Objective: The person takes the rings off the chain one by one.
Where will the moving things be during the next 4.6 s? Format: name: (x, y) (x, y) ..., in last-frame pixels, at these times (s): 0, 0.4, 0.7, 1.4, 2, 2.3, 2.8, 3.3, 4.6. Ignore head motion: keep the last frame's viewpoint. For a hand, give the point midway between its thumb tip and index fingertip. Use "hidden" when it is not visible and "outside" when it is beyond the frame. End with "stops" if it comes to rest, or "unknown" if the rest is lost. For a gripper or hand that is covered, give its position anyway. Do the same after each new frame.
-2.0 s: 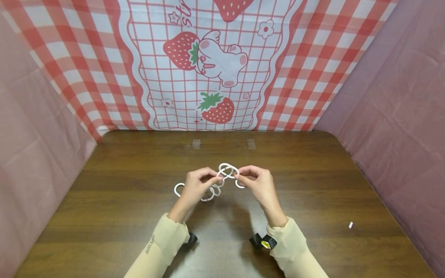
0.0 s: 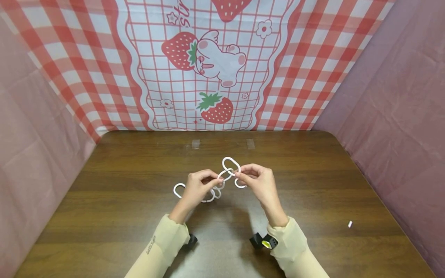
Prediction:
white plastic C-ring: (232, 166) (231, 167) (233, 169) (234, 171) (233, 175) (231, 178) (228, 183) stops
white plastic C-ring: (225, 175) (222, 172) stops
left hand: (227, 179) (223, 177) (222, 176) (218, 172) stops
right hand: (241, 171) (242, 170) (244, 168) (246, 169) (243, 173) (242, 176) (237, 180) (237, 181) (234, 174)

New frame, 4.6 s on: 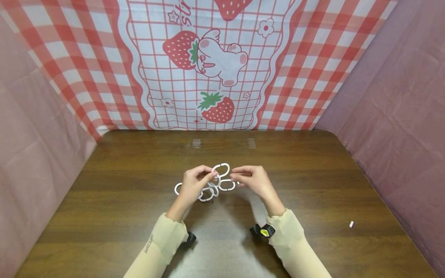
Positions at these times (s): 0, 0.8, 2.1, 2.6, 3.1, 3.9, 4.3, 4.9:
white plastic ring chain: (210, 188) (212, 190) (218, 188) (219, 186) (212, 192) (208, 187) stops
white plastic C-ring: (221, 170) (223, 172) (225, 171) (229, 168) (234, 165) (235, 166) (234, 168) (230, 172)
white plastic C-ring: hidden hidden (220, 183) (221, 180) (221, 175) (219, 172) (218, 173) (221, 176)
left hand: (221, 173) (223, 174) (232, 185) (232, 185) (226, 181) (217, 170) stops
right hand: (235, 174) (234, 170) (237, 170) (241, 166) (245, 164) (246, 164) (244, 165) (240, 167)

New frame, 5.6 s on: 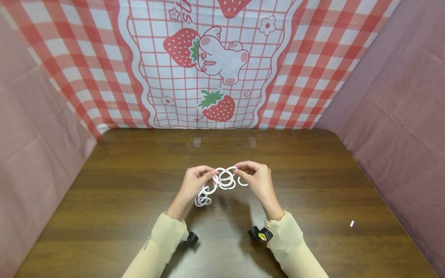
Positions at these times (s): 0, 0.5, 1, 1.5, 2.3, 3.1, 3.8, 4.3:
white plastic C-ring: (229, 174) (228, 174) (229, 174) (230, 175) (233, 171) (244, 166) (247, 174) (246, 187)
right hand: (238, 168) (238, 168) (239, 168) (239, 169) (241, 166) (253, 163) (257, 173) (256, 185)

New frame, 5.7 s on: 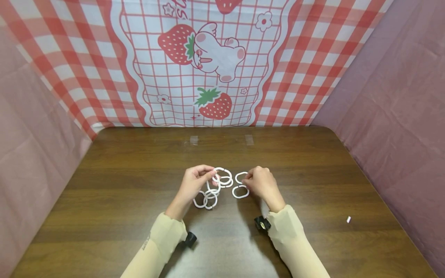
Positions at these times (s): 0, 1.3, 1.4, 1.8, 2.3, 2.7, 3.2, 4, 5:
white plastic C-ring: (222, 176) (223, 176) (223, 175) (224, 172) (225, 171) (229, 168) (229, 166) (226, 168) (228, 171)
right hand: (249, 182) (233, 177) (233, 176) (234, 172) (236, 169) (240, 165) (239, 166) stops

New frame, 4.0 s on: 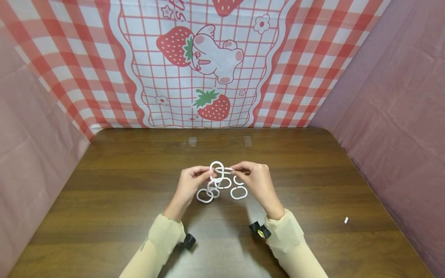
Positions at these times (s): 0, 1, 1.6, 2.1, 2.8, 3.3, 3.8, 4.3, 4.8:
white plastic C-ring: (224, 170) (226, 172) (230, 172) (236, 172) (254, 181) (254, 191) (252, 191) stops
right hand: (235, 169) (237, 171) (238, 170) (246, 169) (264, 176) (264, 184) (263, 187) (262, 190) (256, 181)

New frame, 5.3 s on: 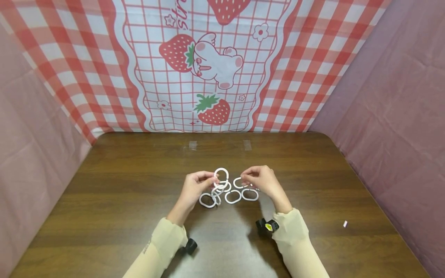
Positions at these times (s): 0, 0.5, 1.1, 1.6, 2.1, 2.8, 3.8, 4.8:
white plastic ring chain: (216, 191) (217, 191) (220, 194) (221, 194) (221, 192) (224, 183) stops
left hand: (221, 177) (222, 179) (225, 182) (227, 182) (233, 189) (229, 189) (223, 180) (226, 183)
right hand: (245, 176) (239, 174) (234, 177) (236, 177) (237, 176) (246, 166) (242, 170) (237, 172)

